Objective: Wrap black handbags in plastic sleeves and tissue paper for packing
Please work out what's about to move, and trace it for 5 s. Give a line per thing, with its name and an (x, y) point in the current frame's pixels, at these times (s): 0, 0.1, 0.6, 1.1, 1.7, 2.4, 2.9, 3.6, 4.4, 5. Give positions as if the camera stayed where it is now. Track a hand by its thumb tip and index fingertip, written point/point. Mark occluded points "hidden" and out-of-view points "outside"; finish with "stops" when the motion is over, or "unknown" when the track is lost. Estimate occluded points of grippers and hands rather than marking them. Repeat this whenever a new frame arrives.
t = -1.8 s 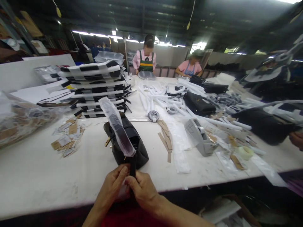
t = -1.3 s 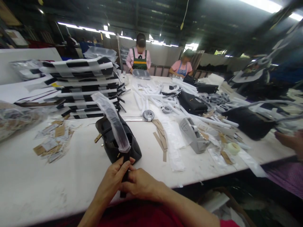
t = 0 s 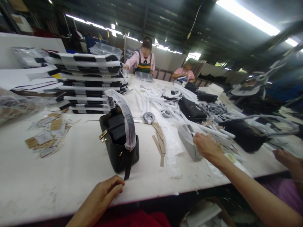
black handbag: (119, 140) (119, 140) (119, 140) (119, 140) (119, 140) (122, 139) (124, 142) (125, 141) (124, 139) (118, 147)
narrow clear plastic sleeve: hidden (194, 137) (149, 184) (121, 205) (103, 206) (102, 198) (116, 183) (124, 166) (122, 168) (103, 179)
left hand: (124, 186)/(124, 191) (127, 193)/(127, 199) (152, 187)/(151, 192) (132, 186)/(127, 192) (110, 187)/(110, 191) (105, 198)/(107, 201) (120, 187)/(120, 188) (125, 167)/(120, 172) (121, 157)/(119, 162) (101, 167)/(103, 171)
right hand: (197, 140)/(195, 143) (200, 142)/(198, 145) (158, 178)/(156, 183) (131, 175)/(133, 180) (122, 176)/(128, 178) (124, 170)/(125, 167) (118, 176)/(120, 175) (142, 140)/(133, 132) (143, 144)/(138, 144) (135, 157)/(134, 156)

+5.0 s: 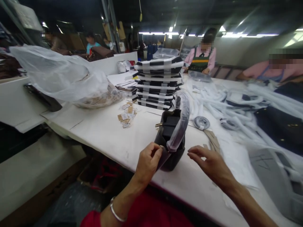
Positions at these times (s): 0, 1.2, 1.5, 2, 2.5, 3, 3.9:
narrow clear plastic sleeve: (162, 158) (157, 167) (164, 161) (166, 156) (159, 169) (160, 169) (160, 176)
left hand: (162, 148)/(162, 152) (163, 152)/(161, 157) (162, 152)/(163, 156) (163, 162)/(166, 156) (154, 174)/(156, 173) (154, 181)/(154, 184) (171, 154)/(169, 163)
right hand: (189, 154)/(187, 154) (168, 151)/(166, 161) (165, 149)/(166, 158) (165, 150)/(167, 159) (167, 147)/(168, 158) (168, 147)/(168, 157) (171, 150)/(172, 163)

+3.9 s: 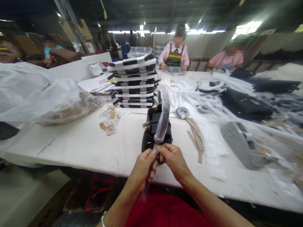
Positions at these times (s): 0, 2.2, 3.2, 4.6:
black handbag: (157, 131) (155, 134) (149, 135) (150, 133)
narrow clear plastic sleeve: (149, 174) (151, 170) (147, 180) (148, 163)
left hand: (156, 150)/(156, 159) (157, 153)/(154, 157) (150, 154)/(155, 163) (152, 158)/(153, 165)
right hand: (156, 146)/(159, 157) (236, 160)/(235, 164) (154, 155)/(157, 158) (157, 161)/(145, 156)

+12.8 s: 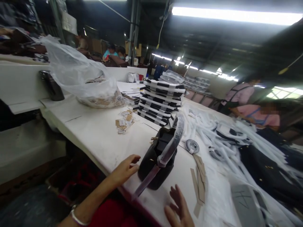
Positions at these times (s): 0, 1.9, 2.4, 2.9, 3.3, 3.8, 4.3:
black handbag: (159, 158) (169, 158) (165, 156) (164, 156) (166, 158) (166, 160) (168, 157)
narrow clear plastic sleeve: (146, 182) (145, 141) (142, 140) (142, 138) (141, 141) (138, 144) hidden
left hand: (140, 169)/(143, 163) (148, 149)/(149, 134) (143, 143)/(142, 136) (141, 142)/(141, 138) (137, 144)/(141, 139) (135, 151)/(134, 142) (150, 147)/(151, 138)

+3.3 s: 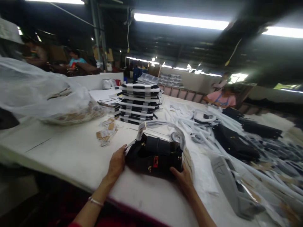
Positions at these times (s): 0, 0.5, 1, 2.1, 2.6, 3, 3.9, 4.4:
black handbag: (154, 156) (154, 158) (154, 155) (152, 168) (151, 165) (152, 166) (151, 169) (150, 167)
narrow clear plastic sleeve: (128, 148) (124, 152) hidden (117, 161) stops
left hand: (124, 152)/(127, 146) (123, 160)/(120, 151) (136, 151)/(137, 142) (145, 188)/(148, 163) (141, 179)/(144, 164) (153, 168)/(154, 166) (150, 167)/(154, 156) (149, 174)/(154, 166)
right hand: (172, 166)/(175, 156) (174, 167)/(180, 152) (172, 160)/(174, 149) (158, 195)/(156, 167) (153, 189)/(149, 167) (152, 188)/(146, 171) (158, 175)/(159, 161) (152, 173)/(155, 157)

